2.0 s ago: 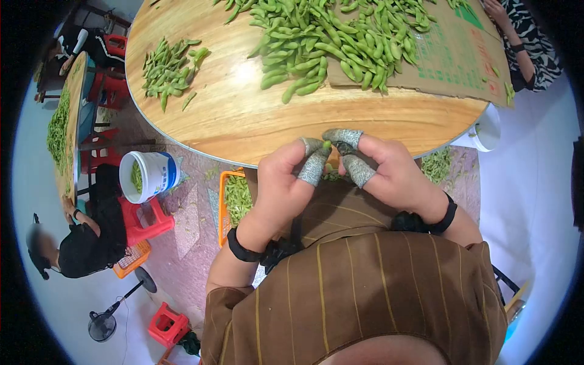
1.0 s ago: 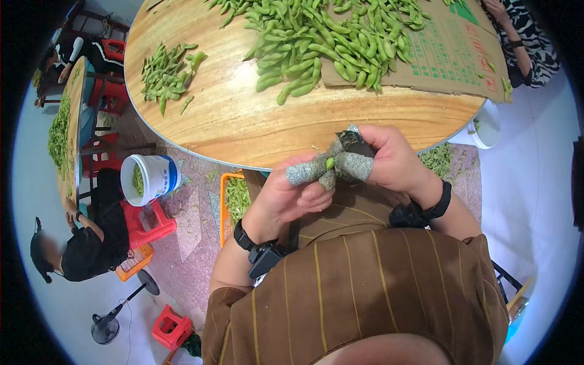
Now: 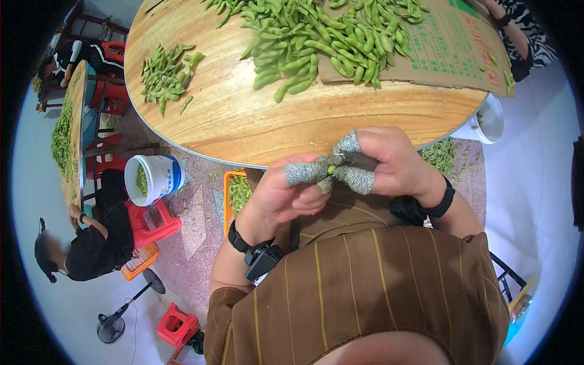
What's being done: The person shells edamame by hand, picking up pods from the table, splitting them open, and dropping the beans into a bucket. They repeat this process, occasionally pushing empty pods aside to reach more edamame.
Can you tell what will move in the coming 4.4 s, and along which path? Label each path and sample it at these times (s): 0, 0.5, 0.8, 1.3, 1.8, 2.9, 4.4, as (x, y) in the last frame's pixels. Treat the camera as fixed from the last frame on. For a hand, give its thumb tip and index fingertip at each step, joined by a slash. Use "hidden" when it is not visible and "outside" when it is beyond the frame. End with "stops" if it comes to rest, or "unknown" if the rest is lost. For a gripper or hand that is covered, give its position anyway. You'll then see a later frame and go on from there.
green edamame pod: (331, 170) (328, 156) (329, 153) (333, 159) (337, 173) hidden hidden
left hand: (310, 160)/(327, 173) (313, 159)/(324, 164) (320, 157)/(329, 162) (317, 157)/(331, 166) (315, 164)/(336, 176) (238, 218)/(234, 225) outside
right hand: (343, 179)/(338, 161) (336, 162)/(331, 149) (342, 154)/(337, 148) (335, 166)/(335, 153) (343, 182)/(339, 162) (418, 175)/(418, 160) outside

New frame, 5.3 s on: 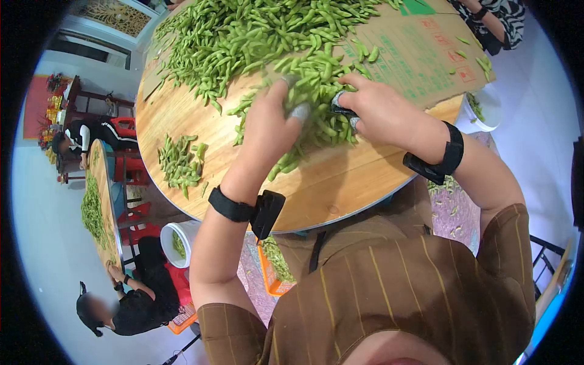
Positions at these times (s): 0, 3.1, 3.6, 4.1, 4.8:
green edamame pod: hidden hidden (351, 217) (333, 205) (339, 210)

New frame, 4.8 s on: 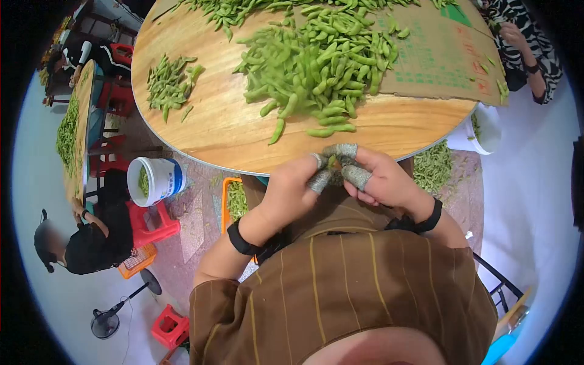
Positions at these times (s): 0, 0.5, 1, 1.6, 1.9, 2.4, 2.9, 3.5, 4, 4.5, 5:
green edamame pod: (333, 162) (325, 165) (328, 179) (307, 183) (311, 185) (327, 196) hidden hidden hidden hidden hidden
green edamame pod: (320, 132) (320, 132) (320, 132) (320, 132) (320, 132) (320, 132) (320, 145) (320, 160) (319, 162) (324, 174) (324, 176)
left hand: (326, 174)/(326, 167) (319, 175)/(312, 171) (322, 195)/(327, 194) (302, 198)/(310, 199) (304, 198)/(311, 192) (316, 214)/(318, 209) (253, 224)/(243, 222) (318, 175)/(327, 175) (317, 178)/(319, 172) (324, 187)/(326, 178) (317, 189)/(321, 192)
right hand: (351, 176)/(329, 157) (347, 185)/(324, 165) (341, 183)/(339, 167) (337, 203)/(336, 190) (331, 199)/(331, 186) (343, 197)/(338, 188) (315, 153)/(311, 139) (341, 164)/(333, 148) (338, 186)/(325, 161) (343, 190)/(322, 174) (342, 190)/(332, 168)

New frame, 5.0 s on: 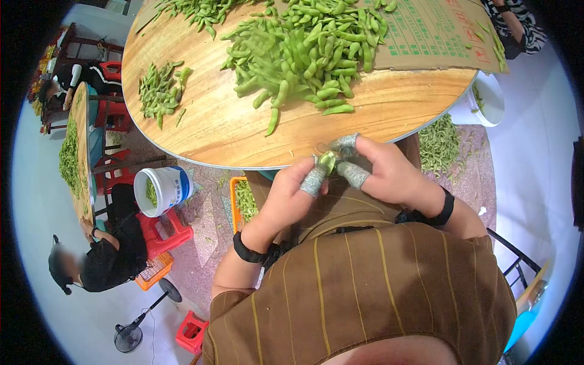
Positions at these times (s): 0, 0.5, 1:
green edamame pod: (327, 162) (306, 175) (330, 186)
left hand: (320, 177)/(325, 179) (302, 191)/(307, 190) (322, 203)/(323, 200)
right hand: (346, 175)/(332, 153) (349, 184)/(345, 170) (343, 190)/(343, 185)

